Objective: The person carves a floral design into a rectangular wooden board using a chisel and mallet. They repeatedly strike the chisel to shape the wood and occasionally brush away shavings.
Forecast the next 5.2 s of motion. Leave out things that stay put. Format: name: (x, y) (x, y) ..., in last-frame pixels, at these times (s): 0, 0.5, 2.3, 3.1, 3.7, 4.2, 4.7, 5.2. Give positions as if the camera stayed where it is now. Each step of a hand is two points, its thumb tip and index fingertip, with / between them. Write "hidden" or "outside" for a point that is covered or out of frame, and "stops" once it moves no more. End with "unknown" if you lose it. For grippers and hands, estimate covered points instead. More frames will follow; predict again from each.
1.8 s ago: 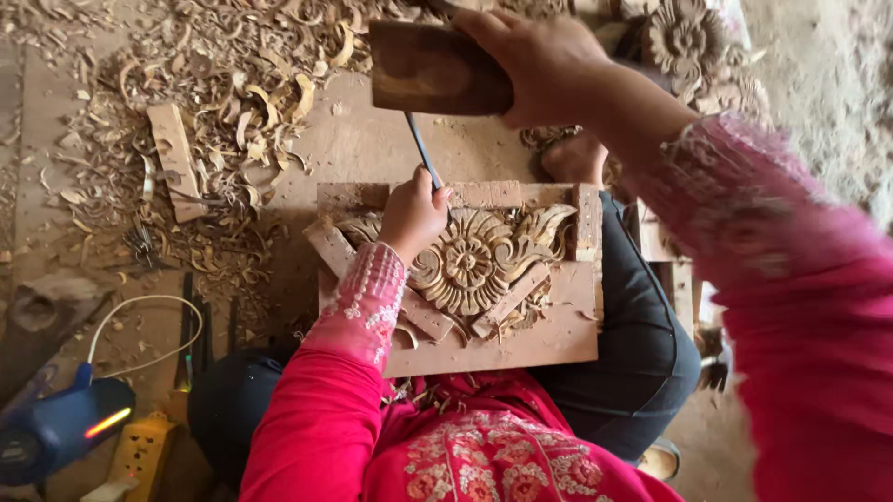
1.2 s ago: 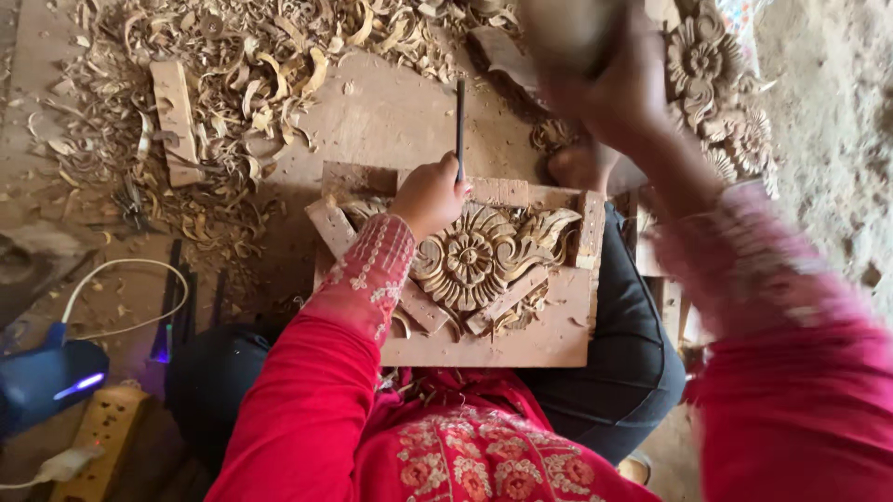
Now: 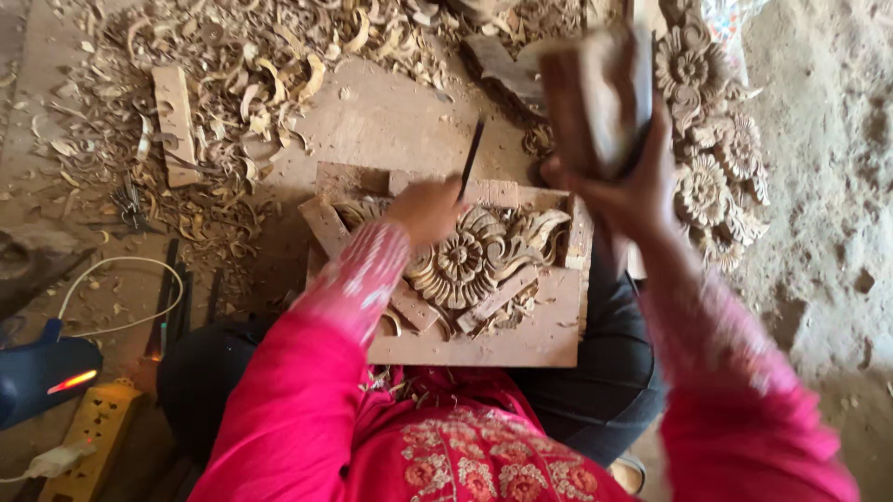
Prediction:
thin metal chisel: (469, 165) (367, 186) (415, 163) (452, 170) (465, 162) (425, 194) (369, 214) (371, 216)
wooden block mallet: (600, 109) (569, 247) hidden (491, 91) (573, 85) (545, 169) (555, 275) (560, 268)
left hand: (463, 212)/(453, 201) (406, 193)/(399, 192) (443, 193)/(431, 190) (456, 200)/(446, 193) (463, 207)/(453, 192) (439, 220)/(434, 217) (407, 215)/(395, 213) (410, 217)/(397, 215)
right hand: (568, 187)/(642, 104) (563, 310)/(610, 238) unknown

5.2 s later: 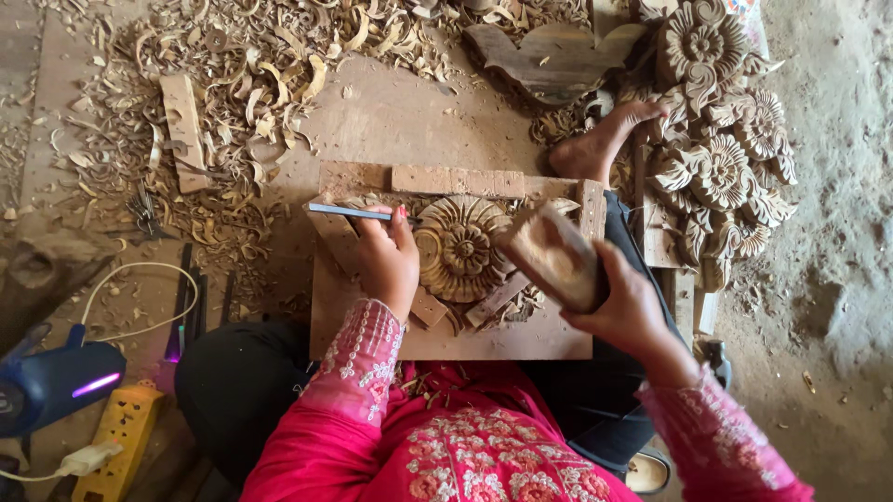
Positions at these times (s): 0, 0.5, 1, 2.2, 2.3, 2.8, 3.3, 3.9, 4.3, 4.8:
thin metal chisel: (363, 213) (387, 217) (376, 198) (436, 182) (440, 168) (444, 175) (346, 234) (430, 216) (458, 216) (491, 216)
wooden block mallet: (555, 258) (356, 160) (258, 38) (456, 102) (483, 35) (480, 113) (576, 292) (587, 288) (595, 284) (598, 282)
left hand: (402, 212)/(389, 211) (406, 212)/(395, 216) (416, 209)/(406, 211) (442, 211)/(430, 203) (444, 212)/(431, 203) (448, 214)/(434, 203) (383, 243)/(379, 242) (422, 180)/(424, 161) (437, 219)/(440, 209) (467, 209)/(469, 207)
right hand: (560, 307)/(592, 233) (399, 177)/(331, 105) (367, 124)/(323, 11) (495, 123)/(493, 23) (502, 105)/outside (512, 171)/(531, 67) (573, 338)/(616, 267) (577, 337)/(620, 270) (582, 335)/(625, 267) (577, 328)/(623, 262)

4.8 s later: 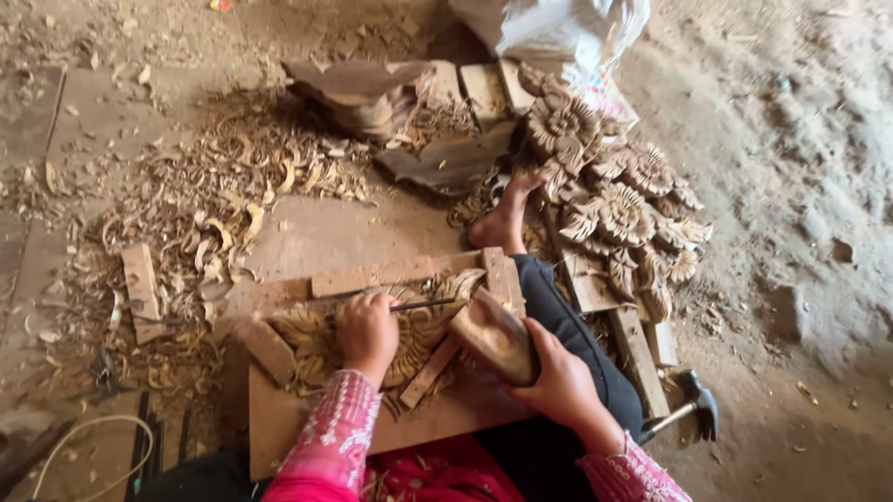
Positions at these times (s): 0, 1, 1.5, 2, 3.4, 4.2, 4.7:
thin metal chisel: (413, 305) (395, 388) (307, 396) (346, 380) (398, 266) (434, 263) (435, 262)
wooden block mallet: (497, 336) (515, 368) (515, 368) (482, 344) (486, 338) (541, 200) (523, 177)
left hand: (390, 304)/(391, 302) (418, 388)/(426, 378) (330, 394)/(335, 380) (367, 384)/(370, 381) (402, 285)/(398, 285) (408, 292)/(418, 284) (416, 293)/(419, 281)
right hand: (504, 386)/(526, 314) (459, 421)/(456, 385) (486, 390)/(472, 375) (496, 382)/(521, 312) (501, 408)/(518, 332) (521, 269)/(577, 220) (515, 227)/(554, 174)

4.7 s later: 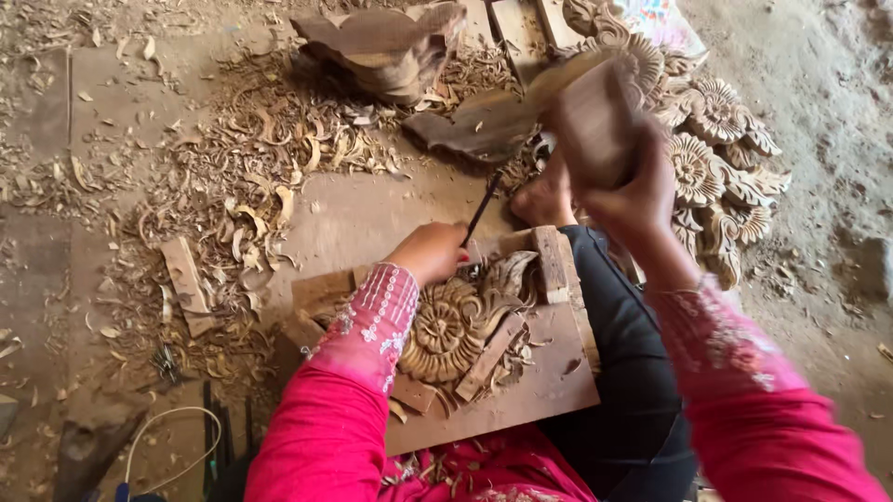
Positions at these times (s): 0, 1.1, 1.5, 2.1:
thin metal chisel: (479, 213) (456, 213) (449, 224) hidden
wooden block mallet: (597, 123) (616, 106) (505, 170) (567, 260)
left hand: (460, 249)/(462, 235) (453, 255)/(444, 236) (450, 254)/(441, 236) (427, 302)/(425, 300)
right hand: (575, 174)/(626, 105) (540, 175)/(584, 106) (530, 186)/(553, 113) (566, 307)/(593, 219)

